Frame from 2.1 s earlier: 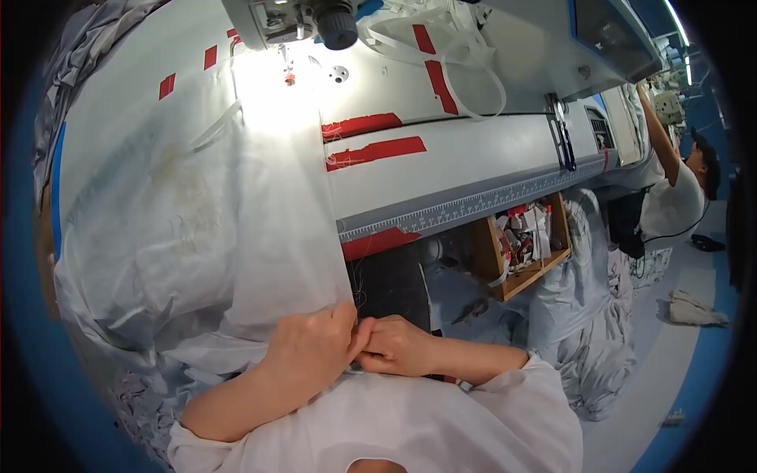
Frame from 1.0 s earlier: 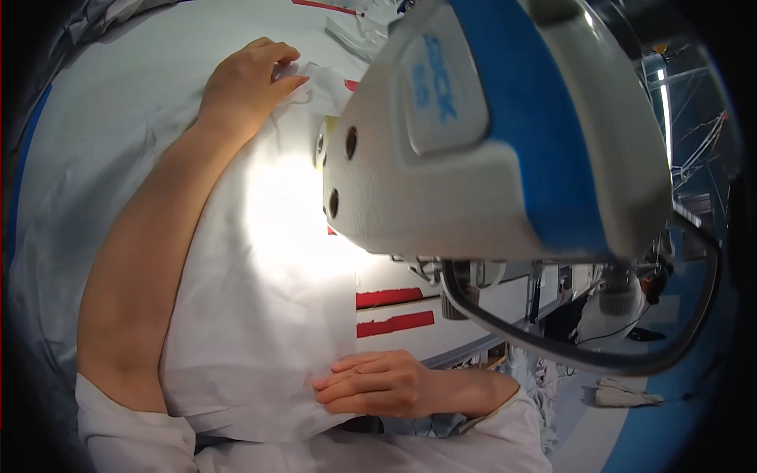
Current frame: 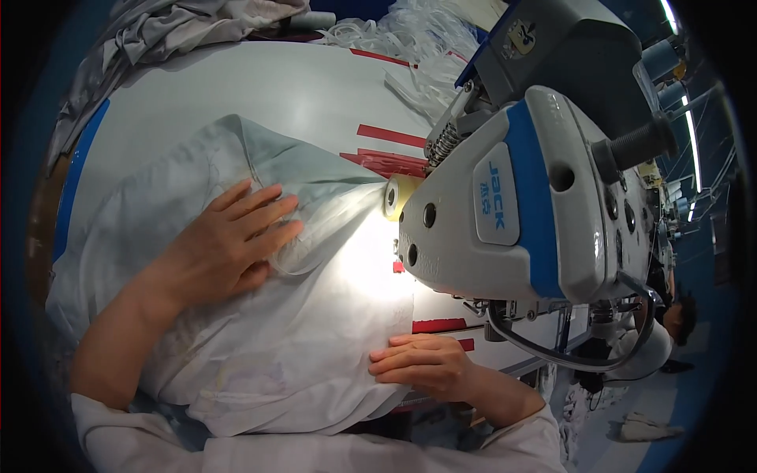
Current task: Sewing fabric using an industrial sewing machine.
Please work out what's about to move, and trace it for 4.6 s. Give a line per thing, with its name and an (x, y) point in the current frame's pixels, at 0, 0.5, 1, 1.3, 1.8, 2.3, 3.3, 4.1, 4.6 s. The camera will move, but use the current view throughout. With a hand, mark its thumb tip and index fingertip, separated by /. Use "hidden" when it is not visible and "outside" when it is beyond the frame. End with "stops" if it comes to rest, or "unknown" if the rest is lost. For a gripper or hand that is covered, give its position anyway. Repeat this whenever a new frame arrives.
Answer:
large pale white fabric sheet: (248, 290) (242, 271) (248, 284) (265, 358) (278, 363) (294, 342) (291, 342) (256, 353) (264, 346)
left hand: (263, 262)/(294, 227) (291, 276)/(318, 228) (325, 112)/(321, 100) (321, 207)/(324, 177) (348, 348)/(376, 306) (344, 315)/(376, 270) (337, 309)/(368, 287) (378, 452)/(357, 452) (386, 383)/(385, 376)
right hand: (398, 376)/(382, 378) (391, 378)/(378, 380) (372, 420)/(357, 417) (377, 471)/(354, 465) (388, 328)/(385, 309) (392, 302)/(380, 276) (441, 301)/(437, 279) (334, 466)/(331, 465) (367, 443)/(362, 440)

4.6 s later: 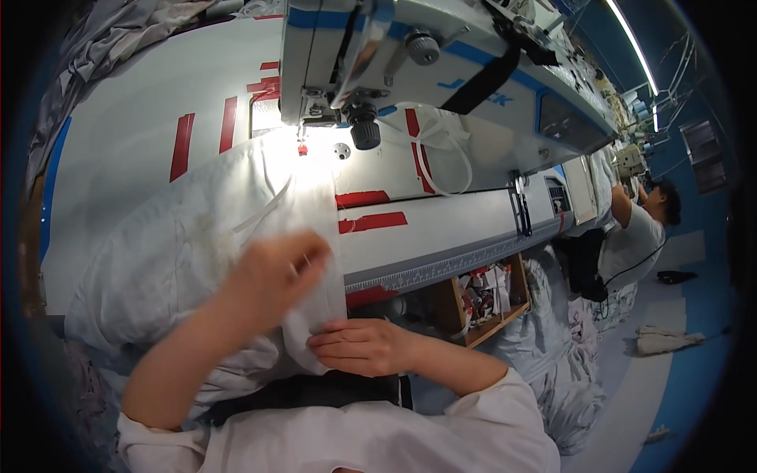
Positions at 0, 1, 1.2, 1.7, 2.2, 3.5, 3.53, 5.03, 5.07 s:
large pale white fabric sheet: (213, 266) (236, 181) (243, 178) (241, 212) (233, 244) (238, 277) (236, 276) (262, 191) (260, 189)
left hand: (321, 266)/(320, 260) (275, 77)/(261, 77) (278, 62)/(265, 62) (243, 214)/(198, 136) (186, 132)/(181, 114) (349, 374)/(332, 383) (347, 374)/(330, 383) (302, 95)/(286, 85) (302, 94)/(285, 86)
right hand: (337, 360)/(329, 357) (338, 273)/(327, 267) (343, 246)/(328, 242) (356, 244)/(353, 241) (312, 286)/(292, 264) (349, 324)/(340, 334) (343, 327)/(336, 338) (362, 351)/(351, 349) (363, 349)/(351, 347)

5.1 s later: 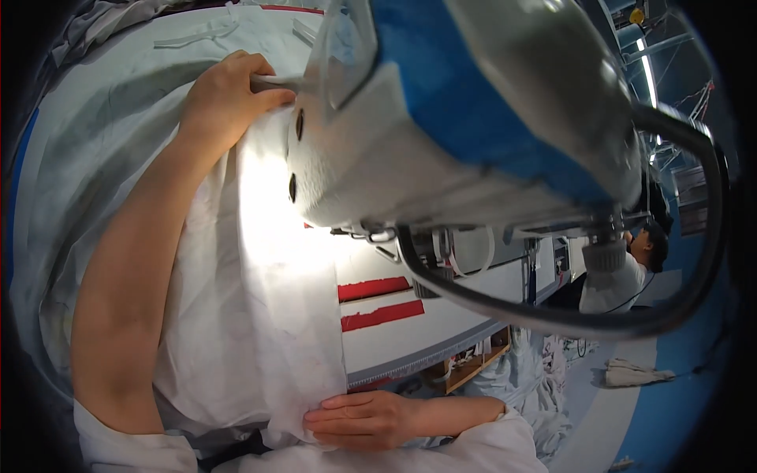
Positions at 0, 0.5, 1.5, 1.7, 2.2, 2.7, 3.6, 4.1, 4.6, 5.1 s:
large pale white fabric sheet: (207, 236) (203, 196) (157, 242) (161, 269) (142, 323) (169, 322) (203, 234) (192, 218) (187, 207) (157, 225)
left hand: (283, 93)/(263, 80) (282, 42)/(262, 36) (85, 311)/(56, 268) (72, 154)/(67, 140) (80, 260)/(71, 210) (320, 442)/(308, 448) (279, 92)/(261, 62) (273, 51)/(255, 46) (257, 31)/(241, 28) (190, 185)/(177, 109)
right hand: (338, 436)/(323, 432) (333, 401)/(319, 396) (326, 315)/(316, 311) (348, 307)/(324, 281) outside (311, 472)/(309, 458) (341, 436)/(329, 435) (336, 416)/(320, 411) (319, 365)/(298, 363) (295, 334)/(278, 332)

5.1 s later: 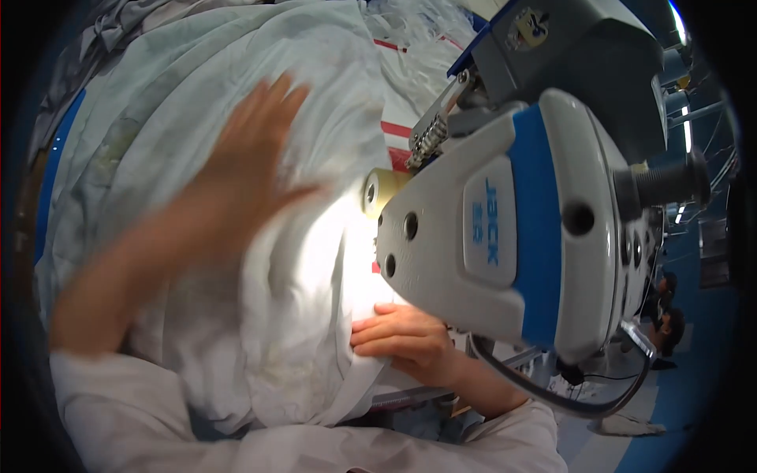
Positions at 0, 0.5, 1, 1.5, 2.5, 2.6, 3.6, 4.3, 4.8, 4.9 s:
large pale white fabric sheet: (231, 225) (205, 346) (229, 384) (206, 390) (291, 297) (313, 275) (306, 200) (240, 259) (212, 329) (225, 342)
left hand: (285, 190)/(285, 100) (116, 131)/(111, 104) (194, 361)/(141, 275) outside (373, 161)/(371, 124) (390, 130)/(377, 77) (387, 38)/(363, 26) (190, 396)/(147, 345) (180, 71)/(171, 47) (220, 153)/(204, 82)
right hand: (375, 362)/(361, 359) (492, 359)/(472, 338) (493, 424)/(485, 391) outside/(344, 470) (388, 454)/(377, 451) (395, 453)/(382, 451) (426, 387)/(405, 389) (417, 366)/(400, 368) outside/(262, 457) outside/(231, 453)

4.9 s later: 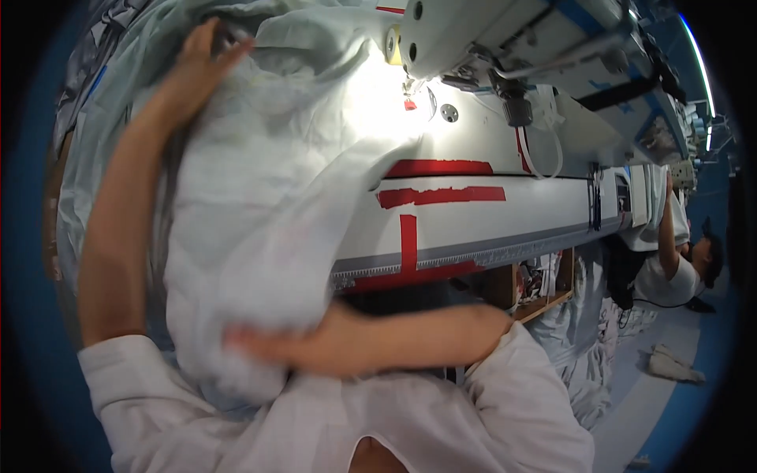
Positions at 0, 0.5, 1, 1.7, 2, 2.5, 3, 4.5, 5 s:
large pale white fabric sheet: (242, 183) (269, 182) (260, 190) (275, 175) (295, 134) (287, 98) (252, 115) (267, 194) (277, 188)
left hand: (238, 62)/(218, 27) (215, 205)/(214, 172) (384, 332)/(368, 335) (403, 289)/(400, 283) (348, 39)/(339, 18) (349, 2)/outside outside (399, 333)/(387, 331) (383, 331)/(378, 328)
right hand: (267, 371)/(239, 303) (358, 367)/(360, 371) (369, 384)/(377, 374) (408, 319)/(400, 313) (408, 317)/(396, 312) (413, 257)/(395, 253) (391, 202)/(371, 194) (368, 364)/(371, 359) (390, 312)/(367, 306)

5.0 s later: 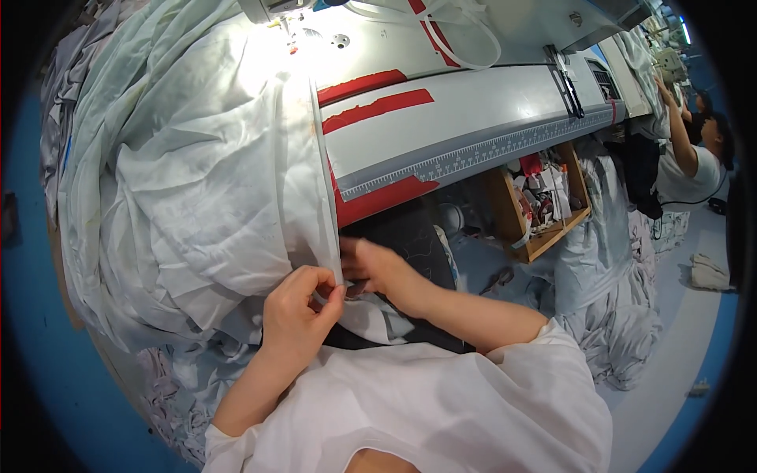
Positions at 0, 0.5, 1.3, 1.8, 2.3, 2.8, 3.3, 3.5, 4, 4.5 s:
large pale white fabric sheet: (195, 177) (197, 173) (202, 168) (203, 112) (200, 116) (202, 127) (179, 173) (180, 188) (196, 189) (194, 183)
left hand: (338, 289)/(331, 286) (304, 292)/(294, 277) (375, 304)/(357, 304) (245, 13)/(227, 12) outside/(211, 2) outside (285, 302)/(239, 226) (194, 266)/(160, 211) (330, 279)/(331, 250) (336, 262)/(344, 245)
right hand: (340, 266)/(326, 268) (339, 279)/(343, 287) (383, 273)/(362, 261) (363, 260)/(349, 261) (339, 212)/(319, 213) (340, 195)/(315, 200) (343, 214)/(305, 211) (348, 240)/(313, 233) (373, 255)/(377, 249) (377, 258)/(376, 253)

